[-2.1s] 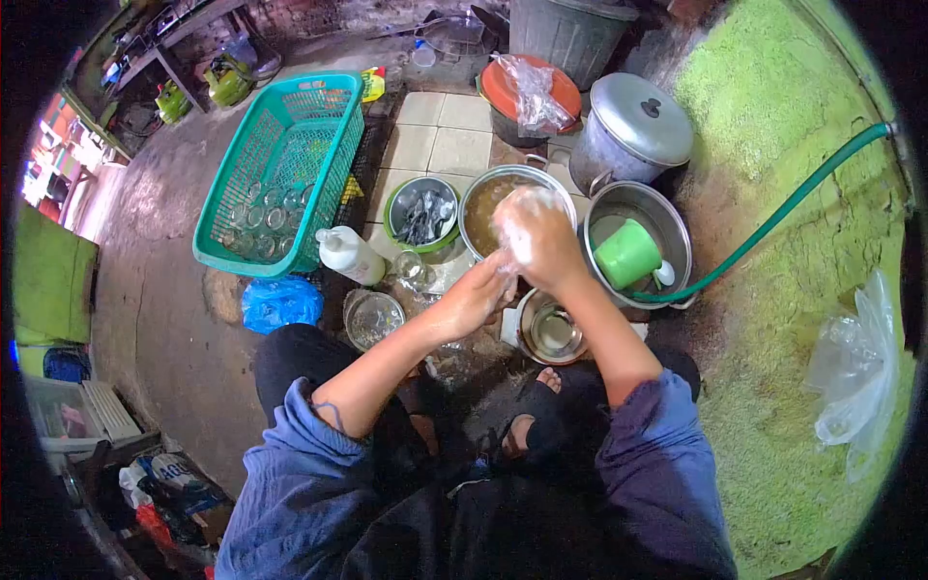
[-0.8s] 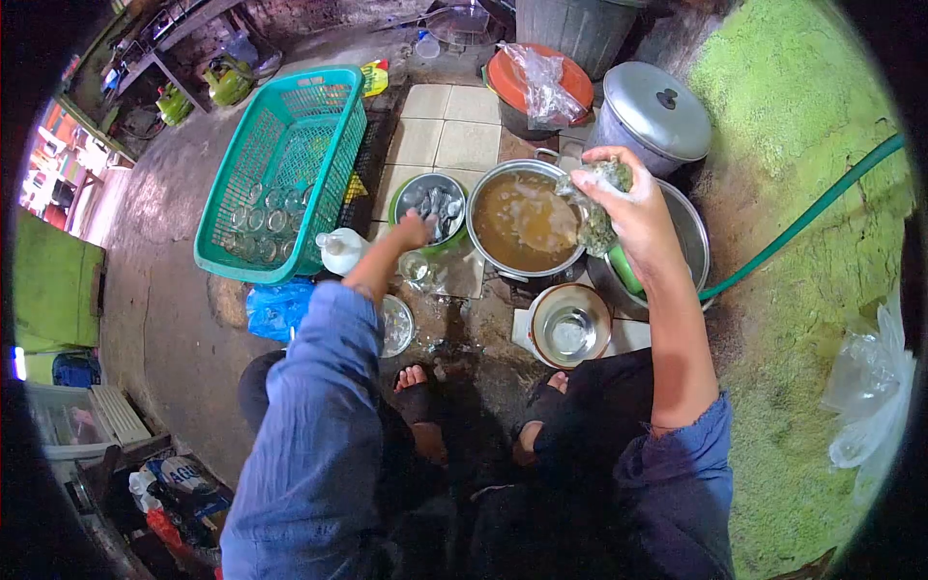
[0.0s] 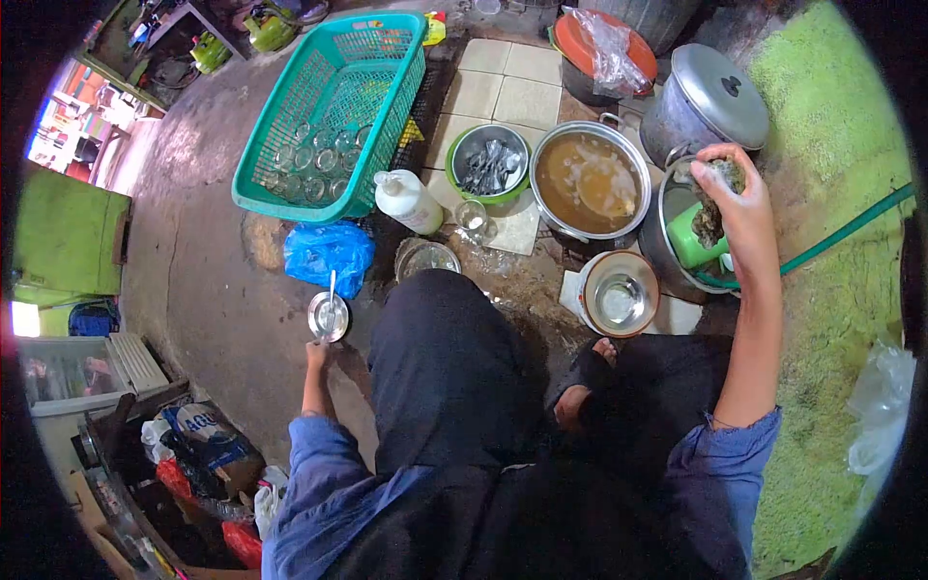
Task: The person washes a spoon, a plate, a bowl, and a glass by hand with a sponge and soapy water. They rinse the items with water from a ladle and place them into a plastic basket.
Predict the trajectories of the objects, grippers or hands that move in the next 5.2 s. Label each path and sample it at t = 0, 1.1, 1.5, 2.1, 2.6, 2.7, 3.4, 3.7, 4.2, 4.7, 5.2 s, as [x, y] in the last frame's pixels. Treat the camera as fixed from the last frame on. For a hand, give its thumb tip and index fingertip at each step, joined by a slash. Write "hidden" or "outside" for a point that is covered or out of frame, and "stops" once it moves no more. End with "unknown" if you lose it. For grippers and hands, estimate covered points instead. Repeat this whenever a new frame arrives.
soapy green sponge: [716, 196] [732, 212] [742, 203] [744, 184] [739, 186] [737, 180] [708, 150] [711, 147] [660, 171] [627, 184] [614, 229]
metal fork: [332, 297] hidden hidden hidden hidden hidden hidden hidden hidden hidden [603, 190]
small steel dish: [328, 316] [355, 310] [487, 202] [583, 189] [574, 186] [567, 182] [585, 179] [597, 177] [605, 169] [616, 156] [616, 156]
left hand: [329, 335]/[328, 340] [348, 332]/[352, 334] [460, 215]/[463, 220] [587, 205]/[591, 174] [566, 204]/[575, 196] [557, 203]/[567, 195] [573, 189]/[578, 176] [612, 163]/[615, 168] [639, 210]/[652, 212] [615, 235]/[625, 210] [592, 211]/[583, 233]
right hand: [699, 168]/[703, 164] [713, 187]/[717, 183] [723, 183]/[725, 179] [725, 177]/[730, 173] [721, 180]/[726, 176] [719, 178]/[724, 174] [689, 148]/[694, 137] [699, 148]/[709, 133] [649, 154]/[665, 143] [618, 171]/[631, 158] [609, 201]/[610, 185]

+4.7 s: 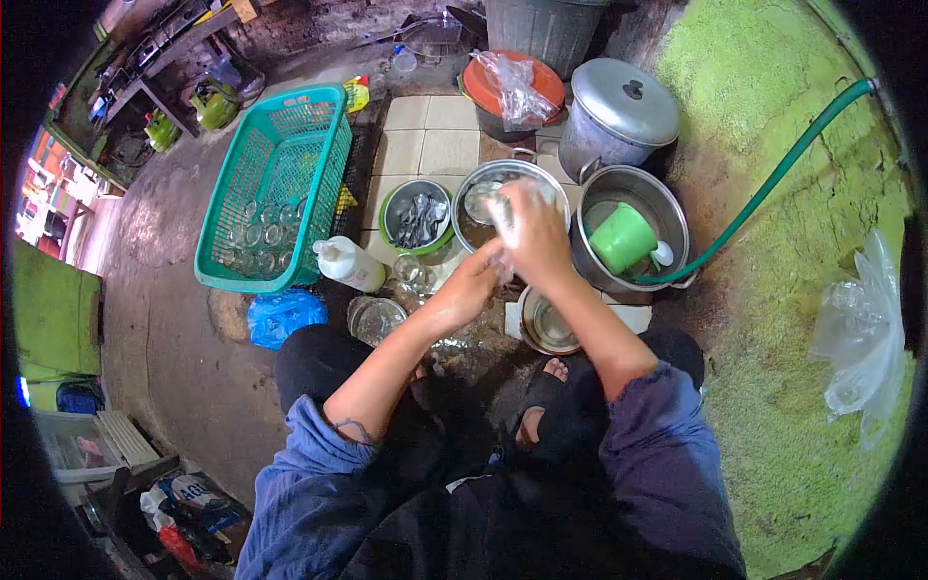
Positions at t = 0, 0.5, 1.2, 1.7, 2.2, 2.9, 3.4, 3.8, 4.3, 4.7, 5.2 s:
soapy green sponge: [505, 215] [505, 256] [577, 193] [517, 234] [569, 193] [522, 234] [498, 245] [505, 256] [510, 245] [507, 246] [548, 230]
metal fork: hidden [495, 224] [501, 229] [512, 227] [499, 225] [492, 213] [483, 218] [474, 234] [463, 225] [453, 212] [383, 189]
left hand: [504, 262]/[514, 238] [486, 245]/[485, 266] [484, 252]/[489, 266] [492, 264]/[492, 267] [481, 255]/[483, 261] [483, 249]/[491, 253] [470, 214]/[492, 213] [455, 210]/[467, 210] [435, 200]/[434, 206] [458, 210]/[466, 210] [380, 190]/[400, 191]
right hand: [493, 206]/[506, 191] [494, 234]/[496, 218] [557, 182]/[574, 158] [496, 234]/[514, 193] [541, 193]/[560, 167] [504, 229]/[516, 210] [486, 227]/[488, 240] [483, 250]/[497, 263] [489, 246]/[519, 262] [491, 247]/[497, 255] [526, 254]/[534, 258]

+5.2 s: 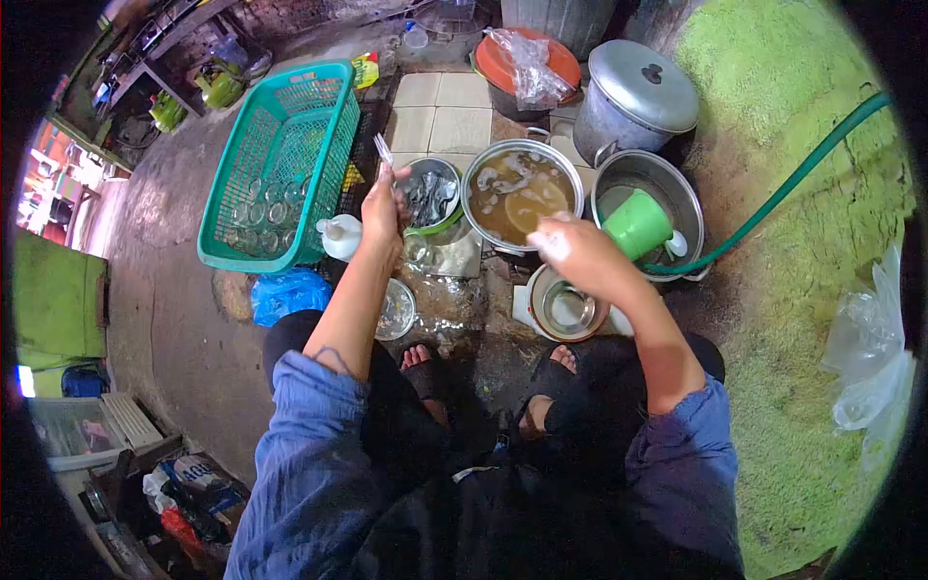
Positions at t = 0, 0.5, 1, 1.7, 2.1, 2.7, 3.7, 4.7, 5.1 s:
soapy green sponge: [562, 215] [607, 201] [594, 202] [593, 208] [602, 207] [617, 194] [654, 221] [341, 234] [338, 220]
metal fork: [389, 167] [434, 189] hidden hidden hidden hidden hidden hidden hidden
white oval plate: hidden hidden hidden hidden [521, 212] [543, 188] [518, 189] [448, 166] [406, 161]
left hand: [386, 168]/[407, 169] [451, 198]/[449, 195] [513, 248]/[505, 241] [504, 234]/[508, 230] [522, 220]/[528, 211] [531, 183]/[526, 171] [415, 198]/[395, 141] [394, 158]/[421, 165] [353, 165]/[369, 168]
right hand: [538, 240]/[546, 244] [589, 197]/[600, 204] [580, 200]/[589, 200] [579, 204]/[591, 203] [595, 208]/[600, 201] [603, 193]/[609, 190] [626, 204]/[611, 160] [347, 219]/[364, 229] [319, 226]/[339, 215]

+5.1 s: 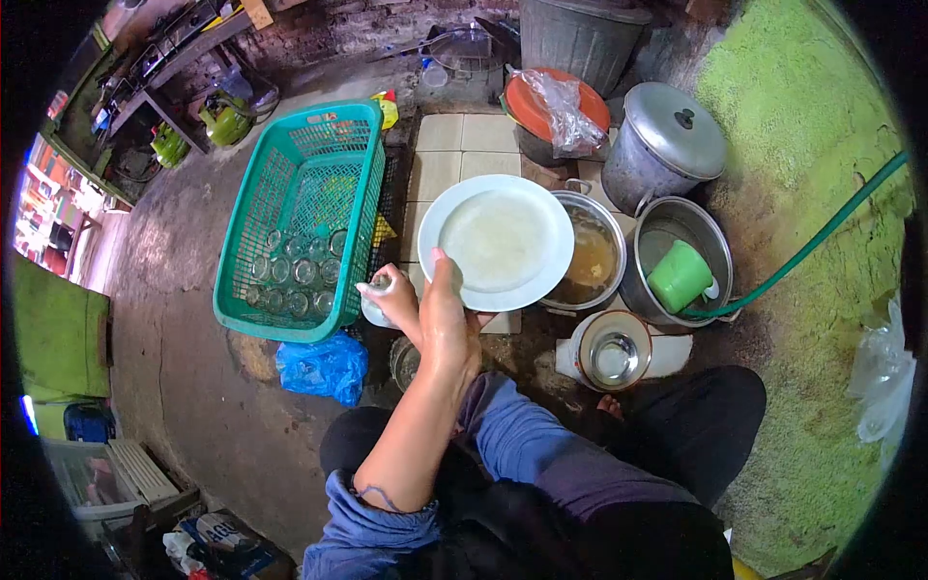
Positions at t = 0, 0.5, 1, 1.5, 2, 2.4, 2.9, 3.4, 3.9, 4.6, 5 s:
soapy green sponge: [380, 284] [454, 273] [596, 253] [647, 227] [634, 212] [636, 230] [587, 263] [574, 305] [544, 326] [606, 247] [568, 317]
white oval plate: [496, 242] [494, 240] [582, 275] [604, 301] [614, 290] [625, 299] [633, 296] [623, 291] [582, 254] [597, 272] [568, 255]
left hand: [439, 249]/[445, 245] [441, 255]/[463, 251] [513, 283]/[560, 270] [541, 323]/[586, 301] [548, 313]/[588, 292] [558, 320]/[596, 298] [558, 317]/[600, 294] [548, 313]/[590, 297] [493, 287]/[544, 263] [517, 295]/[569, 269] [484, 289]/[537, 259]
right hand: [360, 292]/[380, 279] [465, 309]/[455, 297] [602, 264]/[607, 234] [625, 252]/[614, 205] [627, 230]/[654, 172] [622, 250]/[624, 201] [576, 287]/[610, 205] [563, 321]/[547, 282] [550, 356]/[532, 328] [608, 273]/[599, 222] [573, 333]/[575, 297]

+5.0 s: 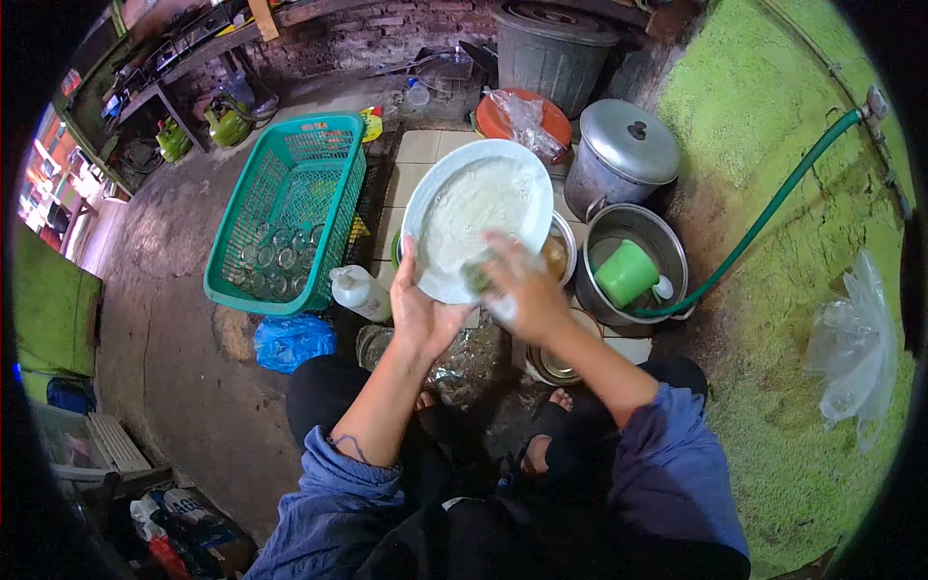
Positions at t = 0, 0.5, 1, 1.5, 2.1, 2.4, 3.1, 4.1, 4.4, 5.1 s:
soapy green sponge: [483, 275] [501, 271] [520, 265] [544, 195] [558, 190] [473, 271] [582, 174] [486, 248] [553, 191] [512, 278]
white oval plate: [477, 220] [506, 250] [485, 264] [508, 237] [523, 255] [482, 225] [522, 231] [513, 263] [520, 273] [500, 307]
left hand: [407, 241]/[456, 226] [420, 245]/[461, 240] [457, 244]/[509, 238] [453, 236]/[504, 221] [471, 251]/[523, 239] [424, 237]/[471, 223] [473, 257]/[500, 251] [464, 258]/[475, 253] [470, 260]/[475, 258] [439, 269]/[454, 287]
right hand: [488, 290]/[489, 259] [586, 183]/[561, 182] [505, 284]/[495, 263] [536, 214]/[528, 186] [549, 200]/[564, 167] [465, 300]/[446, 269] [580, 180]/[581, 162] [484, 283]/[476, 249] [544, 209]/[546, 178] [498, 295]/[488, 266]

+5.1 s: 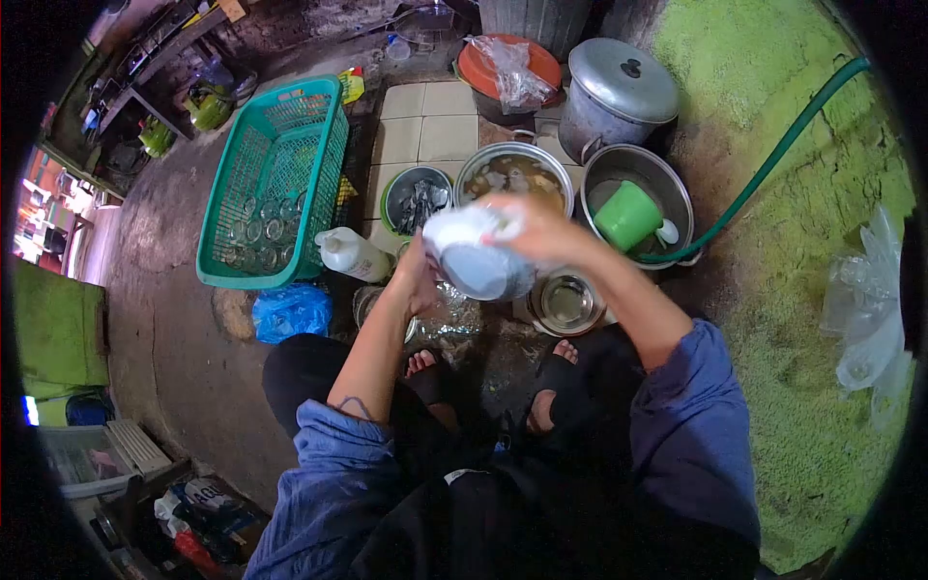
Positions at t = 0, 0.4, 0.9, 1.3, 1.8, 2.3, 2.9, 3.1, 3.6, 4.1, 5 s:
soapy green sponge: [496, 225] [456, 319] [570, 222] [594, 221] [601, 219] [603, 218] [605, 216] [608, 173] [577, 154] [537, 132] [460, 195]
white oval plate: [478, 257] [490, 284] [477, 315] [491, 308] stops
white bowl with red and green pattern: hidden [534, 199] [534, 199] [534, 199] [534, 199] [538, 194] [539, 180] [546, 145] [555, 166] [522, 185] [477, 154]
left hand: [420, 222]/[441, 239] [462, 303]/[468, 300] [454, 311]/[446, 325] [448, 295]/[442, 297] [537, 232]/[534, 223] [539, 230]/[535, 225] [522, 169]/[520, 176] [523, 126]/[521, 138] [533, 178]/[530, 180] [514, 213]/[518, 186] [413, 162]/[435, 142]
right hand: [482, 244]/[469, 214] [470, 337]/[458, 330] [565, 235]/[563, 212] [591, 236]/[586, 215] [598, 230]/[594, 210] unknown

